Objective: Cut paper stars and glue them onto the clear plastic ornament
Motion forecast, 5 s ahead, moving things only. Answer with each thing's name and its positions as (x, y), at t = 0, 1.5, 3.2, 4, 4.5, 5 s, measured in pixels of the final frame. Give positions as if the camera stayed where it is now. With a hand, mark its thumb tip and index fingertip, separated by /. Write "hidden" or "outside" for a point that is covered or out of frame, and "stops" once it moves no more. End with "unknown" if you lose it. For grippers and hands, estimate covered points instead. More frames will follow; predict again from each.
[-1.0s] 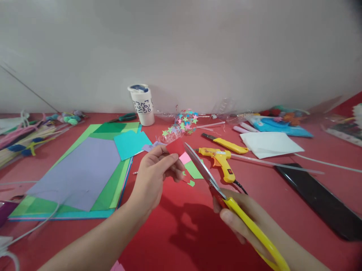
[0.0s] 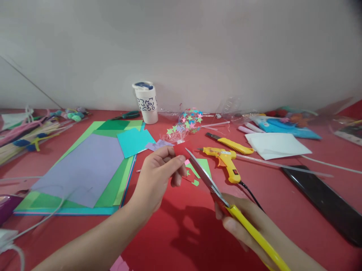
small piece of red paper: (182, 151) (181, 153) (182, 155) (187, 160) stops
right hand: (220, 214)/(234, 224) (210, 211)/(236, 223) unknown

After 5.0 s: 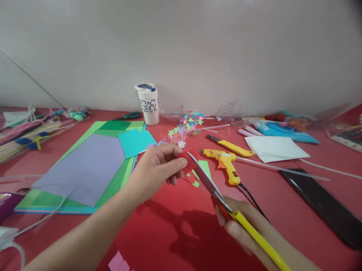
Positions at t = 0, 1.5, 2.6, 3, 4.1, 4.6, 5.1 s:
small piece of red paper: (188, 161) (192, 160) (183, 149) (183, 152) stops
left hand: (188, 160)/(183, 165) (194, 163)/(188, 172) (184, 152)/(181, 158) (185, 157)/(182, 161) (184, 160)/(185, 164) (184, 160)/(185, 165) (188, 160)/(184, 167)
right hand: (226, 219)/(235, 229) (218, 211)/(230, 231) (220, 215)/(230, 226) (227, 223)/(235, 235) (222, 217)/(236, 233) (220, 221)/(227, 231) (218, 213)/(227, 232)

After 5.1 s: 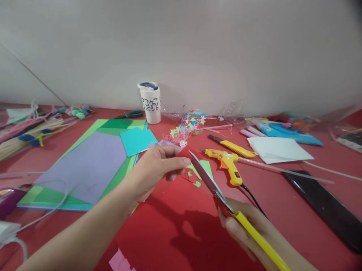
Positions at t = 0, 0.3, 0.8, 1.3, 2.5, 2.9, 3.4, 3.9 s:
right hand: (221, 214)/(229, 232) (219, 215)/(229, 235) (218, 215)/(233, 237) (220, 214)/(232, 236) (233, 221)/(238, 237) (226, 213)/(230, 232) (228, 216)/(235, 233) (222, 211)/(224, 231)

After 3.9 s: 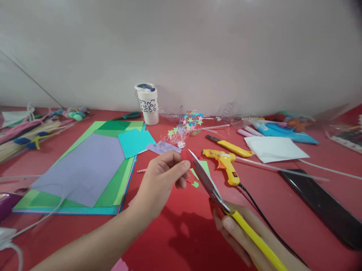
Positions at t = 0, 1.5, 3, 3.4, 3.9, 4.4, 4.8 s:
small piece of red paper: (188, 158) (187, 157) (179, 151) stops
left hand: (190, 161)/(183, 171) (190, 160)/(183, 170) (182, 154)/(183, 161) (183, 153)/(184, 162) stops
right hand: (219, 211)/(222, 231) (216, 211)/(229, 232) (220, 211)/(230, 232) (217, 214)/(230, 229) (223, 215)/(227, 233) (222, 218)/(228, 235) (221, 221)/(228, 236)

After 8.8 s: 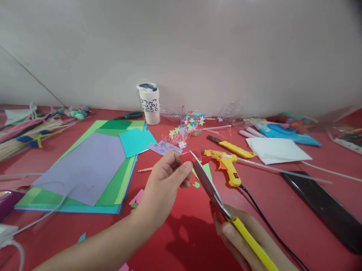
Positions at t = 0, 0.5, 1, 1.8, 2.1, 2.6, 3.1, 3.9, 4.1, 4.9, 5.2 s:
yellow-handled scissors: (226, 212) (226, 211) (244, 192) (243, 191) (250, 189) (254, 193) (243, 198) (226, 206) (225, 206) (227, 207) (230, 205)
small piece of red paper: (191, 160) (190, 160) (217, 205) (219, 212) (223, 208) (221, 201) (189, 153) (184, 150) (189, 155) (190, 157) (193, 159)
left hand: (190, 162)/(185, 173) (191, 162)/(185, 172) (216, 210)/(206, 213) (225, 217)/(216, 220) (225, 210)/(217, 210) (220, 198)/(213, 200) (186, 154)/(183, 157) (182, 150)/(183, 158) (187, 156)/(187, 163) (190, 157)/(188, 161) (195, 162)/(190, 161)
right hand: (221, 219)/(226, 240) (219, 216)/(231, 240) (223, 201)/(231, 220) (221, 200)/(234, 221) (224, 199)/(242, 224) (227, 199)/(234, 219) unknown

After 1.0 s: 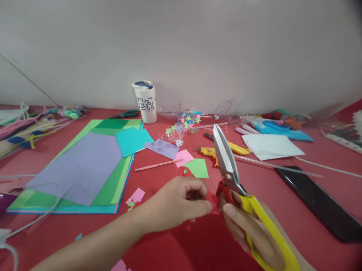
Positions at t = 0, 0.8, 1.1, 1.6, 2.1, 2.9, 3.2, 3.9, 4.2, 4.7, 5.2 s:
yellow-handled scissors: (239, 188) (238, 187) (244, 185) (248, 189) (238, 194) (221, 202) (220, 202) (222, 203) (225, 201) (222, 203) (222, 204)
small piece of red paper: (212, 201) (215, 209) (218, 204) (217, 198) (184, 151) (179, 148) (184, 153) (185, 155) stops
left hand: (211, 206)/(202, 209) (220, 213)/(212, 217) (220, 206)/(212, 207) (216, 194)/(208, 197) (181, 152)/(179, 155) (178, 148)/(178, 156) (182, 154)/(182, 160) (186, 155)/(183, 159) (190, 159)/(185, 159) (187, 156)/(185, 162) (189, 160)/(185, 163)
right hand: (219, 198)/(227, 215) (216, 196)/(230, 217) (220, 195)/(237, 220) (223, 195)/(230, 214) unknown

